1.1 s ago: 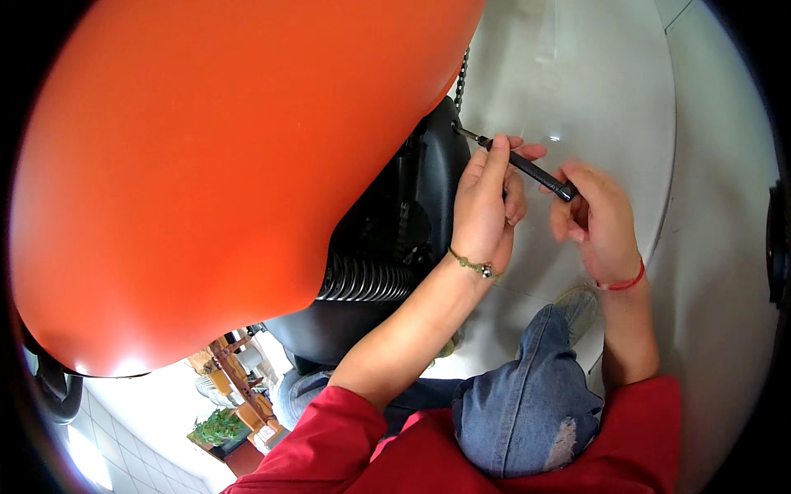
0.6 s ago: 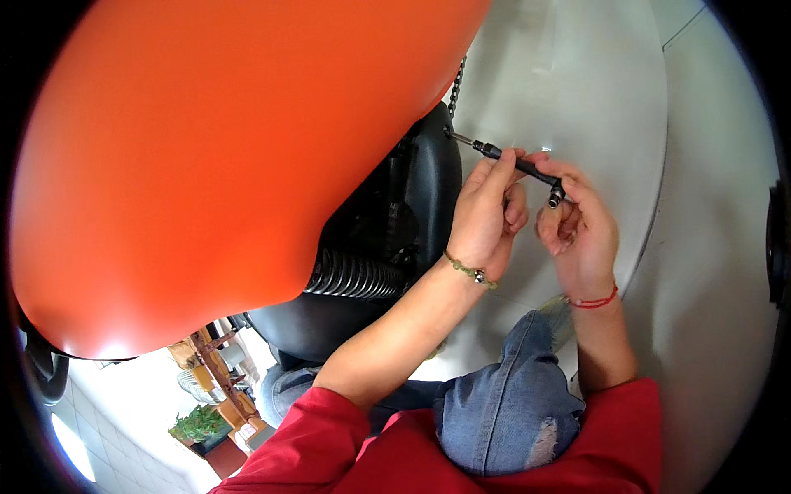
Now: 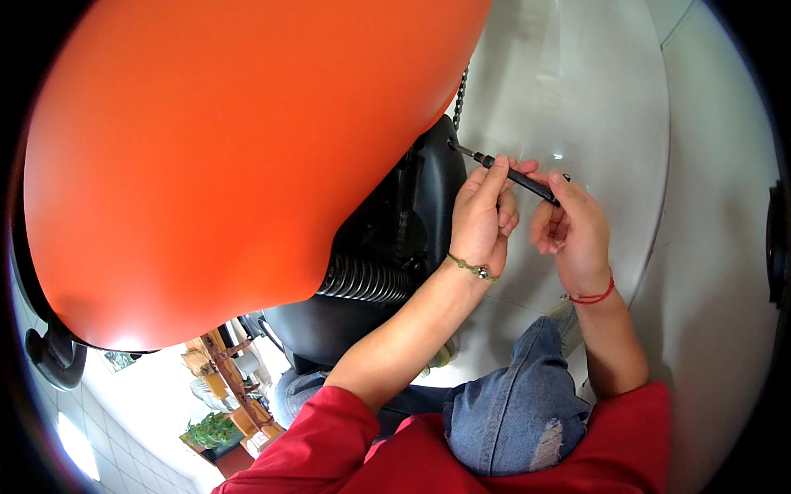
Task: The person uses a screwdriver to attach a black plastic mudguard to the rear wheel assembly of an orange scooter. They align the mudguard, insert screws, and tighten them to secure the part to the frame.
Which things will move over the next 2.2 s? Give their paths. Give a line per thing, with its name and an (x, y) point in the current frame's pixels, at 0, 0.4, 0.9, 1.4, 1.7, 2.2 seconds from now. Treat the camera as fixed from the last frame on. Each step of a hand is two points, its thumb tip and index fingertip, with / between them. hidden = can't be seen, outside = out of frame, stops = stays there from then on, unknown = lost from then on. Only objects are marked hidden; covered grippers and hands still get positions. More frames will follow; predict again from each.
black L-shaped socket screwdriver: (517, 177) (507, 180) (514, 176) (573, 169) (576, 152) (496, 192)
left hand: (498, 155)/(516, 169) (490, 160)/(511, 171) (490, 154)/(513, 168) (491, 207)/(516, 213) (406, 351)/(424, 343) (191, 481)/(194, 467)
right hand: (554, 176)/(531, 187) (552, 176)/(543, 181) (566, 167)/(536, 167) (590, 189)/(587, 185) (573, 158)/(575, 150) (485, 173)/(487, 166)

